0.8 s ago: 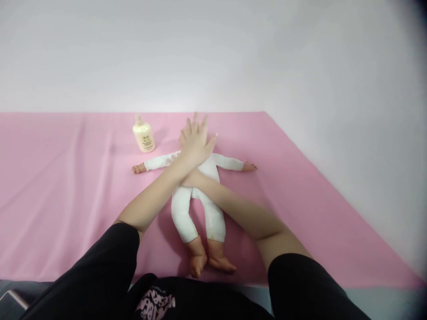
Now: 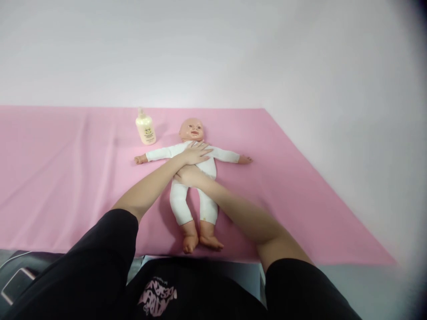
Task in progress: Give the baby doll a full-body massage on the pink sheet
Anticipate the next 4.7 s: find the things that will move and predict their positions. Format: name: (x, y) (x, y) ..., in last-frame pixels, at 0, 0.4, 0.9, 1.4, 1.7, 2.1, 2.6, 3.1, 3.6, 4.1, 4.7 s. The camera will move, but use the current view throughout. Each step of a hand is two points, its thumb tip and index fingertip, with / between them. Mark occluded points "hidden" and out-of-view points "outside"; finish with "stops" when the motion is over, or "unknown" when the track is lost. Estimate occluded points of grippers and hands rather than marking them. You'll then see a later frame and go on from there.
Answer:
left hand: (209, 158)/(213, 149) (204, 156)/(208, 149) (194, 155)/(198, 145) (215, 166)/(219, 163) (206, 171)/(207, 176) (197, 158)/(199, 166) (184, 147)/(190, 144) (200, 179)/(213, 183) (197, 166)/(205, 169) (188, 153)/(192, 145) (181, 152)/(181, 146)

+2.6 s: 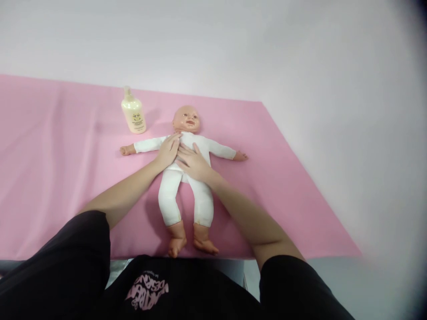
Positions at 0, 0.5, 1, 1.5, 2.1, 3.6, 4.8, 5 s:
left hand: (177, 139)/(184, 136) (194, 175)/(207, 180) (191, 161)/(200, 164) (182, 146)/(187, 137) (173, 144)/(173, 138) (178, 144)/(180, 135) (220, 227)/(222, 214) (220, 256)/(218, 249)
right hand: (177, 161)/(171, 150) (182, 140)/(175, 134) (189, 145)/(182, 142) (200, 145)/(195, 136) (214, 147)/(211, 141) (184, 167)/(175, 159) (200, 148)/(196, 139) (200, 149)/(196, 139)

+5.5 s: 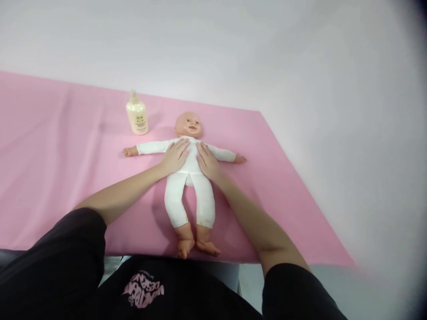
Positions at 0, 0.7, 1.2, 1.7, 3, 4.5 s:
left hand: (188, 149)/(192, 143) (183, 150)/(185, 139) (195, 167)/(199, 170) (184, 149)/(190, 148) (174, 145)/(175, 142) (177, 155)/(168, 134)
right hand: (197, 155)/(196, 144) (178, 176)/(171, 160) (192, 156)/(184, 148) (201, 150)/(200, 142) (214, 151)/(215, 145) unknown

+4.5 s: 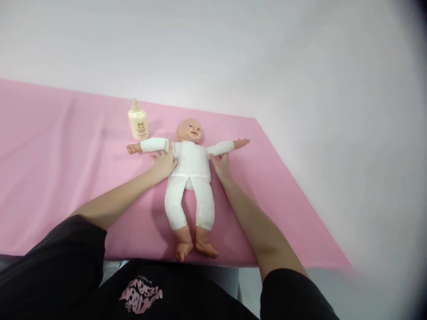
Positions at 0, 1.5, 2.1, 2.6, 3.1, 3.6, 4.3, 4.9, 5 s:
left hand: (176, 160)/(168, 140) (169, 152)/(179, 139) (169, 153)/(182, 142) (173, 149)/(170, 133) unknown

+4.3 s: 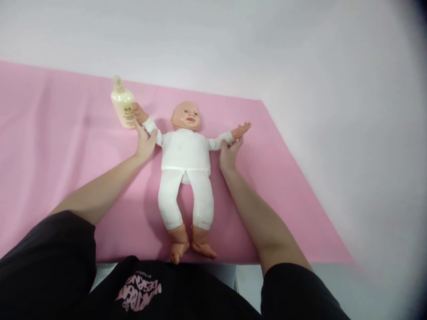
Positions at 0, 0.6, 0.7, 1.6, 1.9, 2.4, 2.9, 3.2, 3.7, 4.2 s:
right hand: (223, 139)/(240, 128) (210, 142)/(215, 127) (206, 147)/(200, 136) (231, 140)/(243, 132) (219, 140)/(232, 123) (206, 148)/(196, 137) (207, 148)/(196, 138) (207, 148)/(196, 138) (221, 139)/(238, 123) (229, 139)/(244, 128)

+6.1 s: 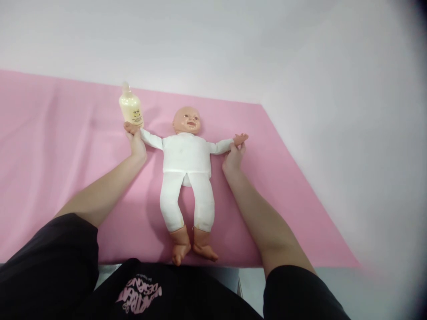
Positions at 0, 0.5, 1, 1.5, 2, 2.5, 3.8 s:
left hand: (137, 131)/(129, 124) (130, 127)/(128, 128) (133, 126)/(131, 126) (176, 148)/(181, 139) (133, 125)/(133, 123) (154, 129)/(146, 120) (141, 128)/(139, 124)

